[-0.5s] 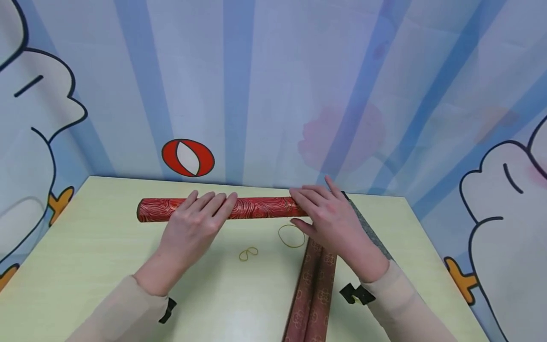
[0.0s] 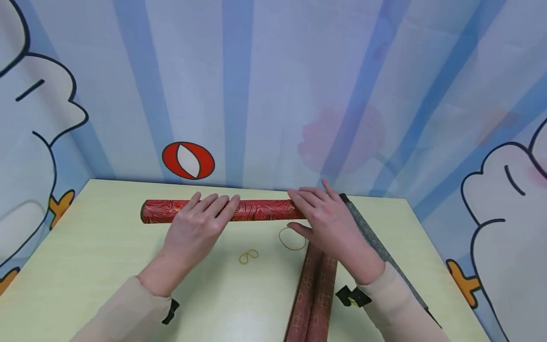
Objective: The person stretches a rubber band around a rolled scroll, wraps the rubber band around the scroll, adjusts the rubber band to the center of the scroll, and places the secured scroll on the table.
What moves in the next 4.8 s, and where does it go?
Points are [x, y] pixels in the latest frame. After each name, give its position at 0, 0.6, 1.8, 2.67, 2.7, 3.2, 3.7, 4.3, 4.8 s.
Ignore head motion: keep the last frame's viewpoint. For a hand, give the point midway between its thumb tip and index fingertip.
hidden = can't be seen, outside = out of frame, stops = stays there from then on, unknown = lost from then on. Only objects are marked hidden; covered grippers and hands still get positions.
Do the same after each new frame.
red patterned rolled scroll: [237, 210] [238, 210] [237, 210] [236, 209] [236, 209] [239, 210] [242, 211] [246, 211] [248, 212]
left hand: [232, 202] [234, 202] [234, 203] [232, 201] [232, 201] [234, 202] [237, 203] [242, 203] [245, 204]

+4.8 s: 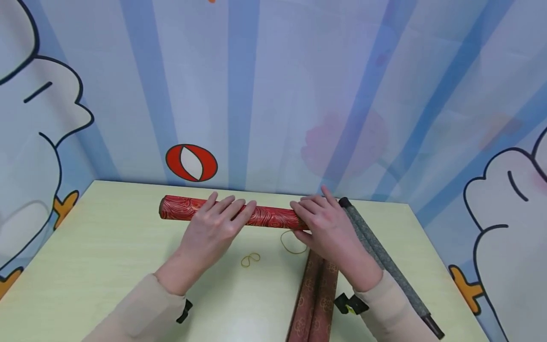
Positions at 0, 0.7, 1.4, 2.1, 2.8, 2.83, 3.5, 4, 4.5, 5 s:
left hand: [247, 207] [248, 206] [244, 206] [249, 207] [252, 209] [251, 209] [249, 209] [251, 208] [242, 202] [232, 201]
right hand: [291, 215] [288, 211] [293, 209] [296, 211] [287, 213] [288, 212] [288, 212] [296, 212] [301, 209] [303, 209]

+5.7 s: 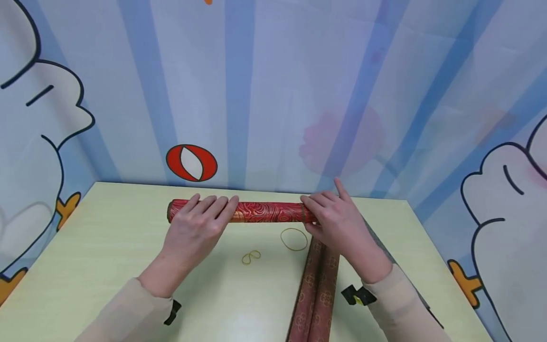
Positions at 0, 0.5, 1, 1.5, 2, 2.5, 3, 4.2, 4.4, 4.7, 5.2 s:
left hand: [231, 203] [232, 204] [230, 202] [237, 204] [233, 204] [235, 204] [240, 205] [248, 208] stops

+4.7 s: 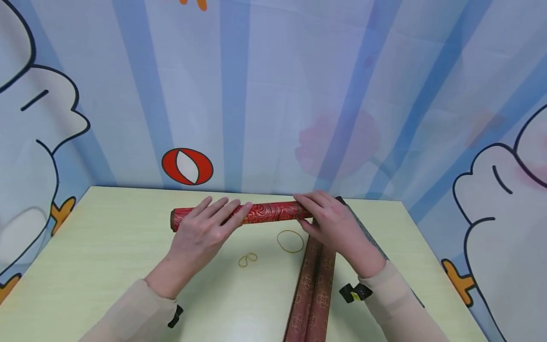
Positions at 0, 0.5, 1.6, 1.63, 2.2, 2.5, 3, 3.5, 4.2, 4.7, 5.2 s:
right hand: [295, 206] [287, 208] [289, 206] [288, 207] [291, 207] [283, 212] [284, 210] [289, 208] [286, 209] [282, 210] [278, 213]

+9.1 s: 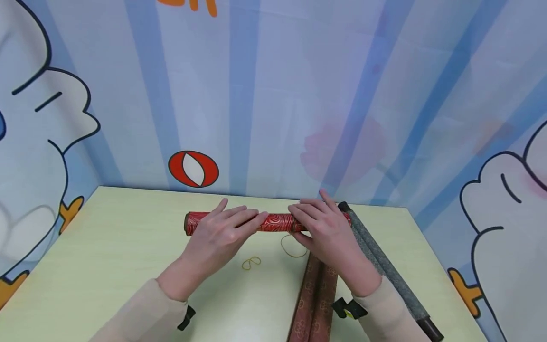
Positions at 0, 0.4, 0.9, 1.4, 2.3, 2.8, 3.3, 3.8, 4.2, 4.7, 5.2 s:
right hand: [290, 218] [286, 215] [283, 214] [286, 216] [283, 217] [289, 218] [291, 218] [283, 221] [287, 221] [284, 219] [279, 220]

